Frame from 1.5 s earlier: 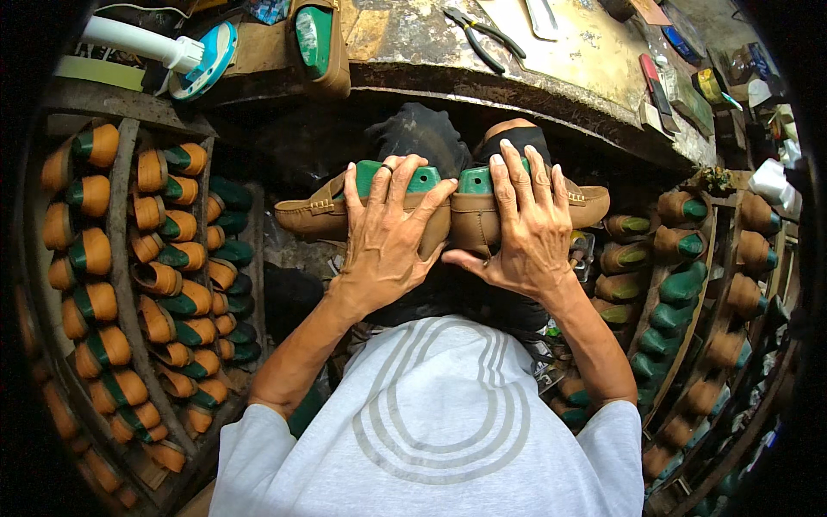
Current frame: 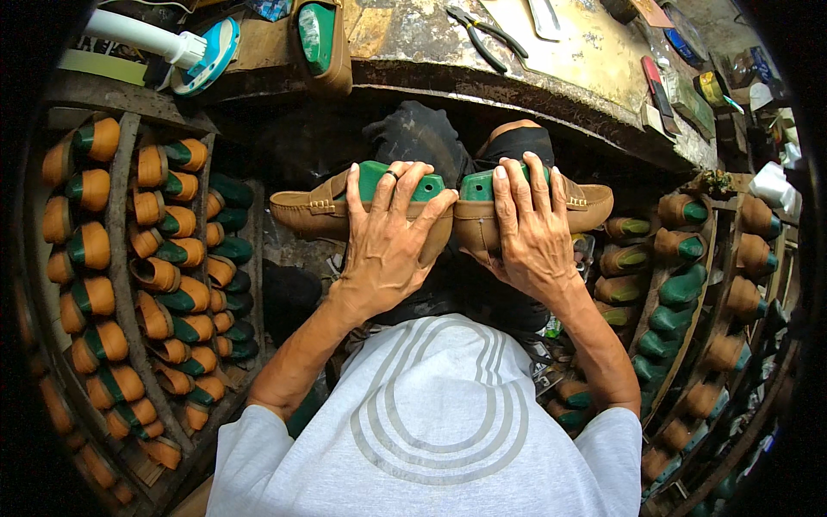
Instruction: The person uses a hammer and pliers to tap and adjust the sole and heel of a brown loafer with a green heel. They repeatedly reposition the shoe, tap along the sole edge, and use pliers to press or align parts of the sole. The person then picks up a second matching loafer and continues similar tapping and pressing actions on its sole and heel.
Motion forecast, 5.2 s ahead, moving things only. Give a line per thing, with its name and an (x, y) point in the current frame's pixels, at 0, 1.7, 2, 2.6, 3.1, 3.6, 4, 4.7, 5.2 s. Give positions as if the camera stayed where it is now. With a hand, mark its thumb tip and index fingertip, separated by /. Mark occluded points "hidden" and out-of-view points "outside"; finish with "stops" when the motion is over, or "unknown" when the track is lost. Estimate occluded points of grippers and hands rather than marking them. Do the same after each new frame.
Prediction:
brown loafer on green last: (364, 209) (362, 212) (362, 210) (404, 203) (502, 199) (488, 226) (486, 247) (483, 241) (470, 229)
matching brown loafer on green last: (532, 211) (533, 211) (535, 208) (685, 236) hidden hidden hidden hidden hidden
left hand: (430, 250)/(453, 192) (433, 239)/(429, 158) (428, 246)/(437, 180) (389, 218)/(409, 136) (521, 245)/(505, 99) (499, 269)/(471, 130) (502, 276)/(459, 156) (494, 279)/(455, 155) (459, 263)/(460, 168)
right hand: (473, 243)/(501, 167) (472, 243)/(500, 165) (479, 246)/(499, 166) (641, 254)/(729, 188) unknown

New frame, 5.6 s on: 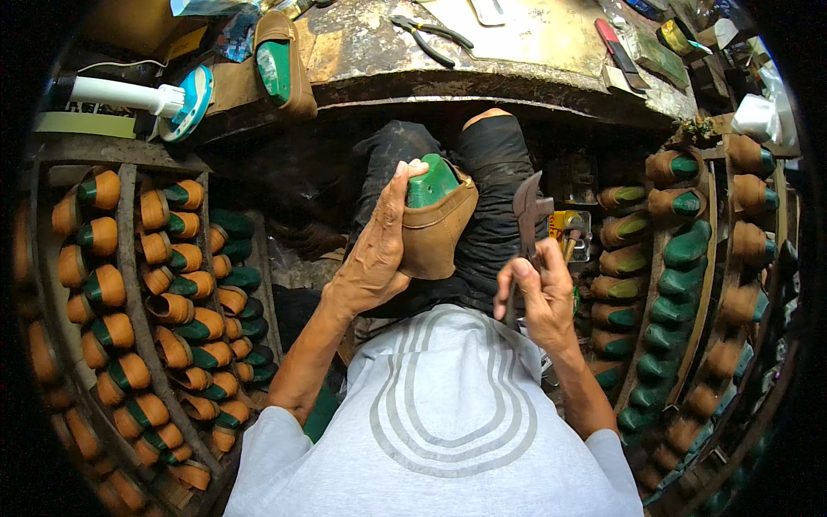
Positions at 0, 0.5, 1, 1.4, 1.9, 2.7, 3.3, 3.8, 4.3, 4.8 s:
brown loafer on green last: (435, 220) (492, 174) (444, 178) (438, 184) (448, 194) (449, 197) (450, 193) (449, 192) (449, 192) (473, 169)
dark metal hammer-headed lasting pliers: (525, 233) (571, 37) (537, 24) (545, 42) (556, 156) (545, 149) (545, 202) (536, 152) (540, 154) (587, 42)
left hand: (413, 260)/(408, 162) (490, 212)/(517, 129) (481, 207)/(520, 125) (477, 207)/(471, 120) (498, 221)/(494, 134) (499, 221)/(493, 135) (493, 213)/(490, 135) (493, 210)/(487, 133) (489, 210)/(488, 136) (448, 204)/(456, 98)
right hand: (510, 263)/(516, 269) (549, 59)/(554, 60) (534, 37)/(539, 32) (536, 66)/(541, 72) (529, 178)/(534, 187) (522, 172)/(530, 183) (542, 237)/(552, 200) (556, 204)/(544, 133) (552, 216)/(540, 146) (568, 72)/(574, 67)

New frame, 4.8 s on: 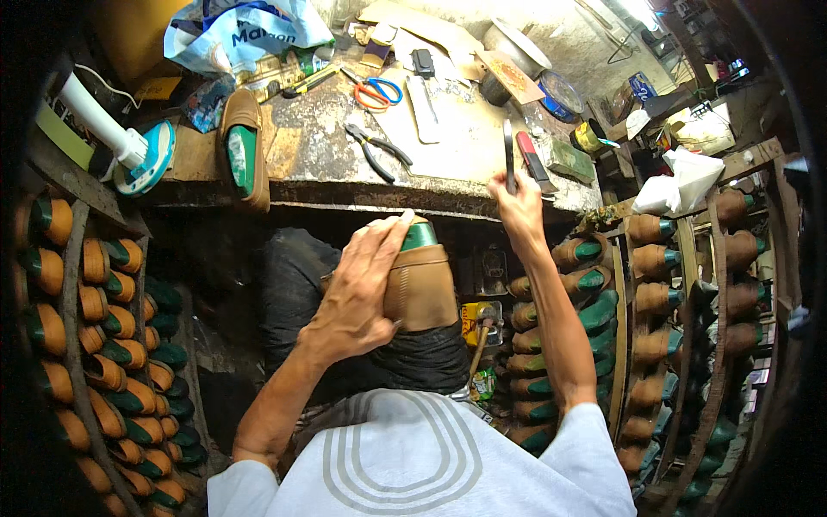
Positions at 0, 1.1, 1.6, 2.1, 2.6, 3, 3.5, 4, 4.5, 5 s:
brown loafer on green last: (411, 278) (318, 301) (317, 303) (319, 306) (319, 301) (325, 298) (369, 310) (395, 329) (392, 317) (379, 331)
dark metal hammer-headed lasting pliers: (509, 162) (335, 280) (328, 285) (328, 259) (357, 329) (362, 334) (436, 360) (433, 400) hidden hidden
left hand: (387, 306)/(403, 219) (312, 346)/(287, 258) (312, 351)/(288, 266) (323, 347)/(295, 261) (320, 342)/(285, 261) (323, 340)/(289, 260) (370, 337)/(350, 254) (399, 356)/(393, 283) (405, 378)/(364, 288) (335, 316)/(380, 308)
right hand: (489, 186)/(494, 182) (322, 308)/(331, 299) (322, 314)/(328, 303) (328, 299)/(329, 296) (338, 346)/(341, 354) (356, 337)/(363, 345) (434, 381)/(447, 376) (411, 325)/(396, 270) (382, 332)/(425, 277) (386, 382)/(402, 334)

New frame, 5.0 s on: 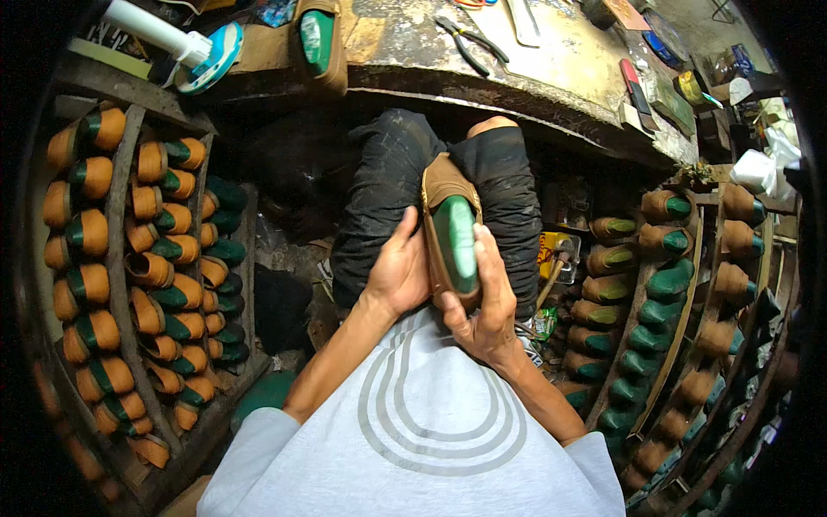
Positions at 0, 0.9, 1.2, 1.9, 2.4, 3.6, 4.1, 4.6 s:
brown loafer on green last: (452, 233) (469, 224) (470, 220) (462, 230) (473, 226) (473, 237) (475, 233) (479, 231)
dark metal hammer-headed lasting pliers: hidden (511, 331) (521, 330) (533, 258) (510, 242) (499, 269) (497, 270) (526, 255)
left hand: (406, 211)/(457, 211) (438, 151)/(429, 129) (506, 253)/(433, 164) (445, 252)/(444, 179) (471, 257)/(448, 194) (470, 238)/(445, 210) (474, 238)/(451, 211) (483, 237)/(448, 209)
right hand: (449, 292)/(479, 238) (520, 346)/(537, 333) (531, 346)/(534, 328) (527, 284)/(552, 292) (516, 269)/(554, 267) (501, 287)/(520, 301) (496, 290)/(513, 316) (524, 276)/(535, 305)

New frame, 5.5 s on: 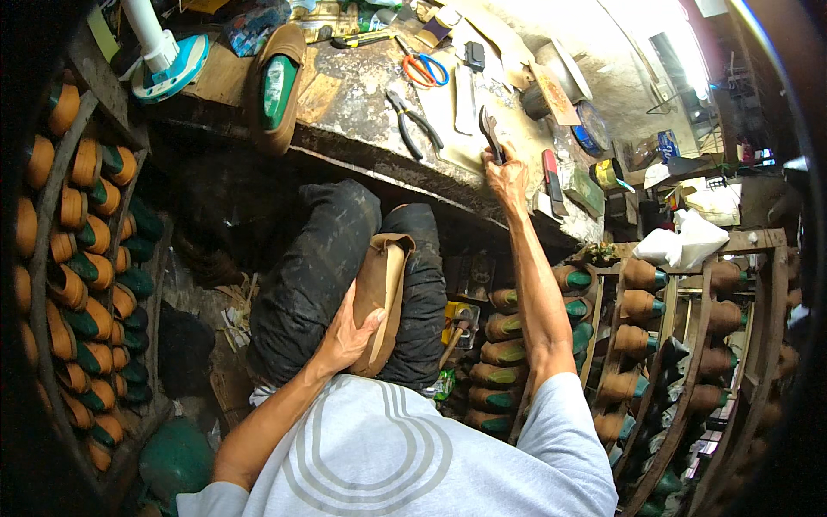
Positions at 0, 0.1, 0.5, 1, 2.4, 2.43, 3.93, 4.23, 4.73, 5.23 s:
dark metal hammer-headed lasting pliers: (492, 137) (483, 140) (434, 230) (416, 272) (432, 302) (436, 297) (423, 301) (443, 296) (496, 137) (478, 120)
left hand: (385, 312)/(356, 273) (385, 311)/(354, 275) (388, 311)/(356, 269) (388, 317)/(361, 277) (392, 323)/(360, 270) (392, 323)/(360, 270) (392, 277)/(370, 238) stops
right hand: (488, 156)/(492, 147) (485, 160)/(490, 146) (417, 255)/(416, 261) (391, 303)/(394, 307) (426, 330)/(441, 328) (435, 324)/(452, 320) (437, 325)/(451, 321) (442, 320)/(459, 322) (483, 161)/(485, 158) (485, 135)/(488, 128)

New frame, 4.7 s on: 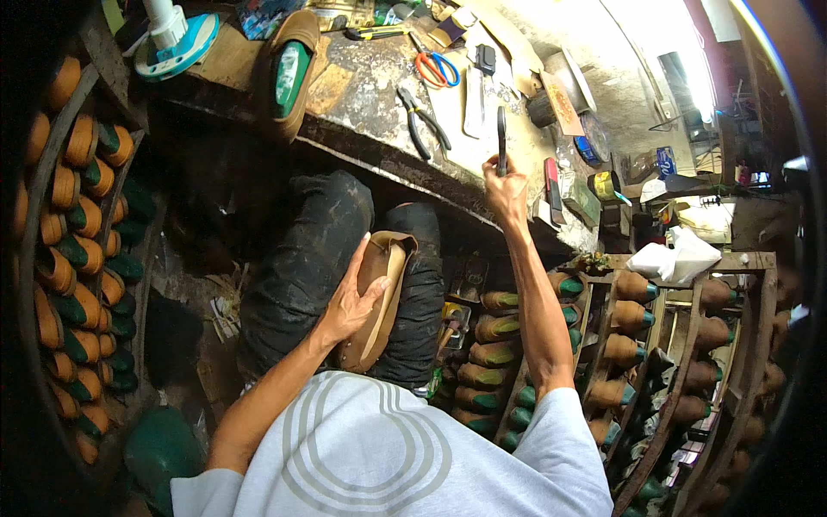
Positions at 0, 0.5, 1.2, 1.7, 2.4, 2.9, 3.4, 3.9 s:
dark metal hammer-headed lasting pliers: (501, 142) (484, 124) (413, 245) (416, 266) (401, 295) (442, 292) (429, 282) (436, 296)
left hand: (388, 282)/(366, 235) (391, 278)/(369, 234) (393, 287)/(376, 237) (395, 284)/(373, 236) (400, 292)/(375, 237) (392, 280)/(375, 235) (376, 249)/(387, 229) (406, 263)/(402, 234)
right hand: (487, 165)/(489, 162) (490, 139)/(494, 132) (397, 275)/(403, 284) (403, 284)/(403, 293) (398, 325)/(409, 329) (426, 328)/(438, 327) (448, 301)/(459, 288) (441, 315)/(461, 330)

